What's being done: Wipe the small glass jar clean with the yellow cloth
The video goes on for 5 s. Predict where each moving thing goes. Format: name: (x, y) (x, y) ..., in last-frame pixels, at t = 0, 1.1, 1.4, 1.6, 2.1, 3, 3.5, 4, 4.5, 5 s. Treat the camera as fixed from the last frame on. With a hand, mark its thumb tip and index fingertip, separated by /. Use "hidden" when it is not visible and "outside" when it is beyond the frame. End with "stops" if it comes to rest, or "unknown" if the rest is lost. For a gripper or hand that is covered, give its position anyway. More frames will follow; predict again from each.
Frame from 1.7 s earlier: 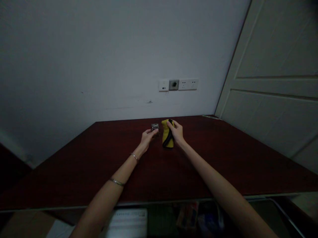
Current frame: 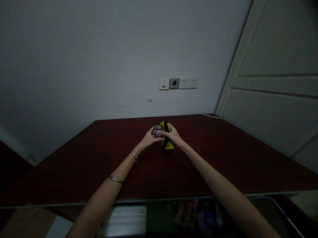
right hand: (160, 131)/(162, 125) (163, 128)/(161, 123) (166, 124)/(164, 123) (166, 125)/(163, 123) (165, 128)/(161, 124) (161, 134)/(158, 130) (162, 131)/(159, 126) (165, 126)/(163, 124) (162, 130)/(160, 125) (166, 125)/(164, 123)

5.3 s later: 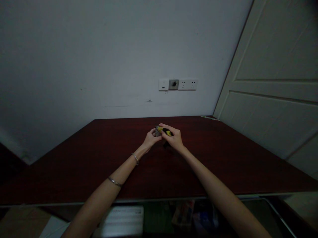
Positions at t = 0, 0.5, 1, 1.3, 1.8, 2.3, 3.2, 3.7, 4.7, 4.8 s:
right hand: (162, 132)/(159, 126) (163, 131)/(160, 126) (164, 129)/(161, 124) (162, 134)/(158, 128) (165, 128)/(162, 123) (166, 127)/(163, 124) (161, 135)/(157, 130) (167, 125)/(164, 124) (161, 134)/(163, 124) (162, 132)/(163, 125)

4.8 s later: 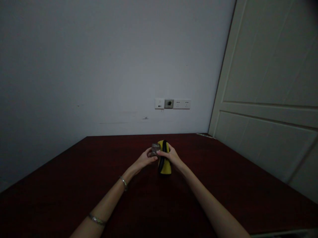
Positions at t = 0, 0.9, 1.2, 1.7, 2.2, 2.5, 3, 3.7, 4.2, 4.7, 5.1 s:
small glass jar: (156, 150) (154, 151) (153, 152) (154, 151) (156, 153) (153, 151) (155, 153) (155, 155) (158, 157) (154, 156) (152, 153)
yellow cloth with black trim: (164, 158) (164, 158) (164, 158) (164, 157) (165, 158) (163, 156) (164, 157) (164, 152) (166, 151) (163, 154) (163, 154)
left hand: (158, 158)/(158, 149) (159, 158)/(156, 149) (159, 158)/(156, 149) (159, 158)/(155, 147) (161, 162)/(158, 149) (160, 158)/(155, 148) (162, 161)/(157, 148) (162, 164)/(157, 149) (163, 168)/(159, 150) (162, 165)/(158, 150) (160, 158)/(158, 149)
right hand: (158, 153)/(159, 145) (160, 146)/(158, 143) (161, 147)/(159, 146) (160, 147)/(159, 145) (161, 146)/(160, 144) (159, 149)/(157, 146) (161, 146)/(160, 144) (159, 150)/(156, 147) (160, 149)/(158, 147) (158, 153)/(154, 150) (158, 153)/(155, 150)

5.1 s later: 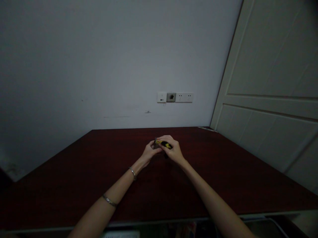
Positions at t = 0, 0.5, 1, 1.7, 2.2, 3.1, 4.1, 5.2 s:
left hand: (163, 149)/(160, 141) (163, 148)/(161, 142) (165, 152)/(161, 143) (165, 154)/(159, 142) (163, 150)/(159, 141) (159, 143)/(161, 142) (164, 152)/(160, 140) (164, 152)/(158, 139)
right hand: (160, 144)/(158, 142) (163, 141)/(161, 137) (164, 139)/(162, 137) (162, 142)/(160, 139) (162, 141)/(160, 139) (161, 147)/(162, 133) (159, 144)/(162, 138) (163, 141)/(160, 137)

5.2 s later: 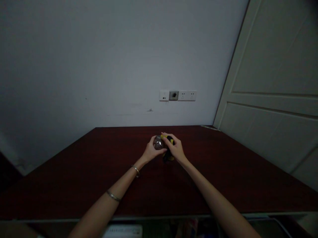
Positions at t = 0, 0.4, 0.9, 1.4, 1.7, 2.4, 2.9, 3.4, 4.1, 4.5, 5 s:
yellow cloth with black trim: (168, 147) (170, 144) (170, 144) (169, 146) (165, 144) (166, 140) (169, 142) (167, 142) (166, 145) (165, 143) (170, 145)
right hand: (165, 139)/(163, 135) (166, 137)/(163, 134) (166, 137)/(164, 134) (165, 138)/(163, 135) (161, 145)/(157, 140) (159, 139)/(155, 136) (162, 137)/(159, 133) (161, 139)/(157, 134) (163, 146)/(156, 141) (162, 143)/(156, 139) (163, 140)/(159, 137)

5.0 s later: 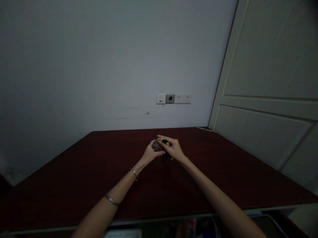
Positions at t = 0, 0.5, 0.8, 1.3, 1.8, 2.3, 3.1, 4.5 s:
yellow cloth with black trim: (167, 147) (165, 147) (164, 148) (165, 150) (166, 152) (164, 153) (167, 149) (167, 151)
left hand: (164, 152)/(160, 140) (163, 150)/(158, 139) (162, 147)/(158, 140) (160, 146)/(161, 144) (162, 150)/(160, 141) stops
right hand: (160, 143)/(157, 139) (162, 137)/(159, 135) (162, 142)/(161, 135) (159, 152)/(160, 136) (162, 144)/(163, 135) (161, 142)/(161, 137) (164, 139)/(162, 137) (162, 143)/(160, 142)

